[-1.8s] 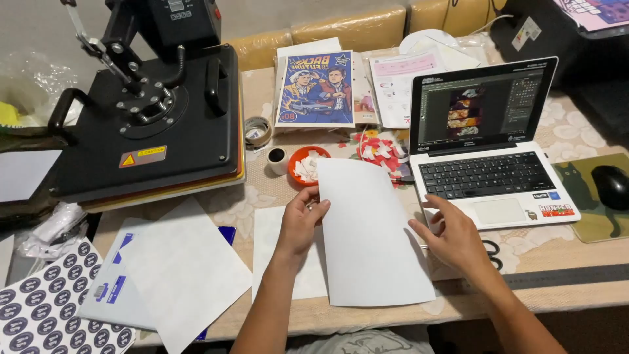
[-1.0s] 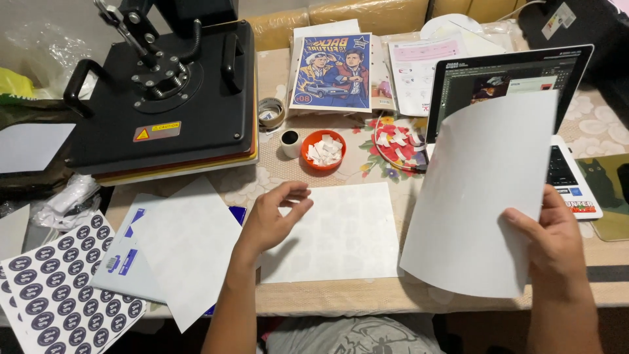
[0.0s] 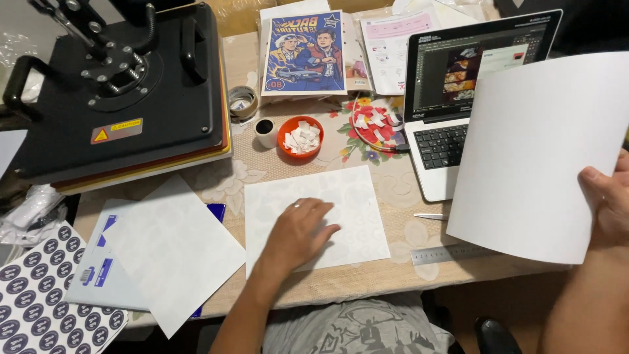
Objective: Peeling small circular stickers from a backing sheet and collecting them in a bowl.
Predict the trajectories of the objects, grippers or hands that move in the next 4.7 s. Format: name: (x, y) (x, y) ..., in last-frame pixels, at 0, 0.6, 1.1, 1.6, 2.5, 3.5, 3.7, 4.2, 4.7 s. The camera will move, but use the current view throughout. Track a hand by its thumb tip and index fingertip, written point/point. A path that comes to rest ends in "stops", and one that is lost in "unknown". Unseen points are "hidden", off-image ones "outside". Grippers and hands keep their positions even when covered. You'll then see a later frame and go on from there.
blank glossy white sheet: (539, 159) (520, 181) stops
white sheet with faint printed shapes: (316, 219) (316, 219) (316, 219) (316, 219) (316, 219) (313, 223) (314, 210) (298, 157) (312, 154)
left hand: (339, 228)/(332, 205) (373, 223)/(369, 205) (371, 231)/(368, 197) (283, 191)/(286, 171) (290, 221)/(282, 182) (264, 190)/(257, 166) (263, 179)/(252, 152) (226, 153)/(222, 147) (227, 135)/(232, 127)
right hand: (588, 170)/(596, 145) (567, 175)/(574, 164) (555, 176)/(582, 162) (396, 268)/(388, 238) (349, 197)/(345, 162) (352, 189)/(348, 171) (352, 174)/(347, 157) (365, 156)/(365, 125) (384, 137)/(382, 120)

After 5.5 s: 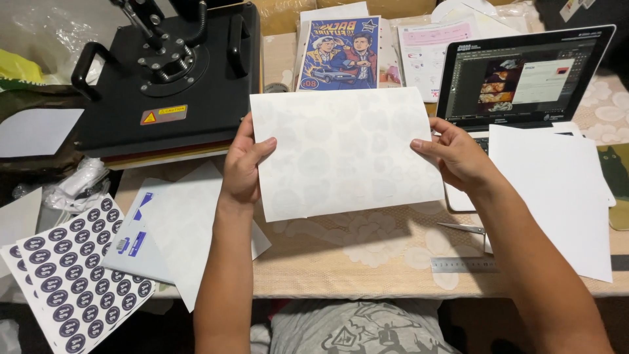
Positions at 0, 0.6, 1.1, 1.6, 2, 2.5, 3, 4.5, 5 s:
white sheet with faint printed shapes: (346, 153) (351, 222) (350, 227) stops
small piece of tape: hidden hidden hidden hidden hidden hidden hidden (409, 152) (400, 213)
left hand: (273, 141)/(263, 106) (294, 214)/(284, 186) (298, 199)/(278, 182) (310, 166)/(298, 155) (310, 164)/(301, 155) (312, 160)/(305, 154) (309, 159)/(303, 153) (354, 130)/(354, 130) (416, 116)/(414, 120)
right hand: (414, 141)/(412, 125) (407, 219)/(420, 195) (366, 160)/(364, 152) (330, 146)/(331, 138) (332, 146)/(329, 136) (328, 143)/(327, 133) (323, 139)/(321, 132) (411, 162)/(412, 156) (413, 208)/(406, 210)

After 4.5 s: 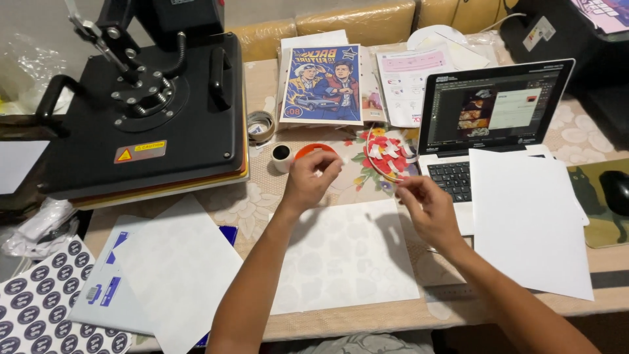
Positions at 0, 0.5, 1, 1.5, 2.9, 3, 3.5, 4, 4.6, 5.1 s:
white sheet with faint printed shapes: (339, 256) (339, 256) (339, 256) (339, 256) (339, 256) (339, 256) (339, 256) (339, 256) (344, 249) (358, 246)
small piece of tape: (397, 182) (392, 244) (380, 241) (400, 233) (372, 167) (368, 176) (359, 204) (362, 204) (317, 198) (317, 209)
left hand: (342, 162)/(342, 162) (400, 143)/(398, 147) (396, 138)/(406, 135) (394, 151)/(404, 144) (366, 169)/(371, 165) (360, 177)/(365, 173) (304, 249)/(295, 213) (303, 253)/(292, 214) (296, 230)/(296, 209) (306, 226)/(296, 210)
right hand: (400, 192)/(400, 185) (404, 239)/(398, 241) (400, 238)/(396, 238) (420, 230)/(416, 230) (378, 171)/(373, 158) (376, 183)/(370, 176) (365, 208)/(360, 202) (366, 211)/(363, 199) (329, 199)/(310, 184) (321, 203)/(301, 200)

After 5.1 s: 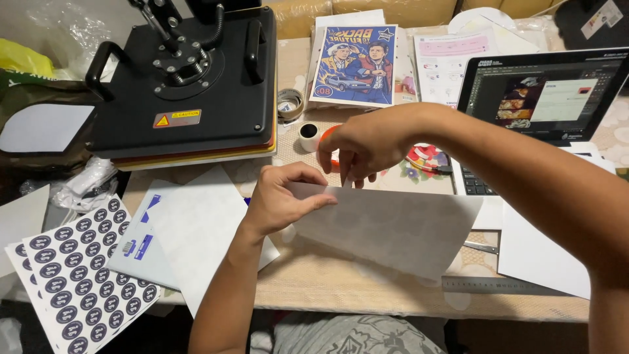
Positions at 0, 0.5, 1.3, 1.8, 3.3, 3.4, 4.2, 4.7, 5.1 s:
white sheet with faint printed shapes: (383, 226) (374, 224) (361, 212) (357, 216) (365, 214) (362, 211) (361, 205) (346, 198) (349, 221)
small piece of tape: (347, 184) (337, 178) (339, 158) (334, 157) hidden hidden hidden hidden hidden
left hand: (335, 199)/(327, 182) (337, 188)/(333, 171) (323, 184)/(321, 181) (324, 179)/(321, 177) (328, 181)/(324, 183) (327, 178)/(325, 180) (322, 178)/(320, 183) (298, 178)/(296, 177) (297, 195)/(293, 191)
right hand: (353, 177)/(331, 174) (345, 178)/(328, 174) (347, 172)/(341, 158) (343, 162)/(333, 148) (335, 168)/(332, 161) (334, 168)/(333, 159) (336, 161)/(333, 158) (389, 159)/(389, 154) (414, 213)/(416, 187)

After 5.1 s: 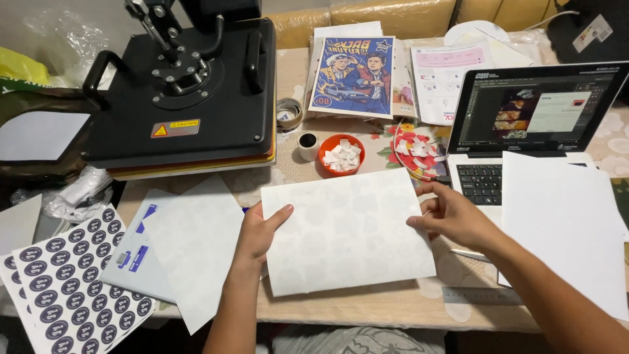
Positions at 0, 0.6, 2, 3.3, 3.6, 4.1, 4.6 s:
small piece of tape: hidden hidden (327, 158) (366, 196) stops
left hand: (295, 206)/(291, 201) (322, 211)/(312, 192) (312, 196)/(312, 185) (363, 200)/(363, 200) stops
right hand: (412, 224)/(413, 197) (402, 245)/(406, 218) (331, 167)/(327, 161) (373, 189)/(371, 185) (363, 202)/(360, 194) stops

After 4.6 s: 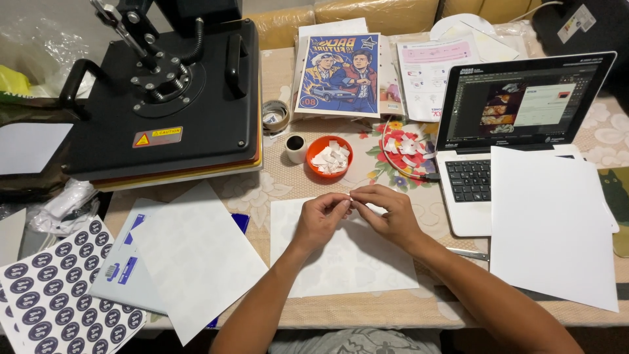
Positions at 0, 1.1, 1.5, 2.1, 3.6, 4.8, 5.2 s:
small piece of tape: (350, 199) (359, 197) (358, 196) (361, 208) (367, 184) (383, 197) (386, 186)
left hand: (349, 202)/(354, 200) (346, 203)/(349, 206) (363, 163)/(364, 162) (402, 142)/(400, 148) (365, 194)/(358, 195) (353, 243)/(344, 200) (353, 242)/(343, 201)
right hand: (354, 202)/(348, 194) (370, 189)/(365, 182) (367, 194)/(363, 191) (368, 197)/(364, 202) (369, 187)/(367, 176) (385, 202)/(383, 197) (388, 193)/(387, 188)

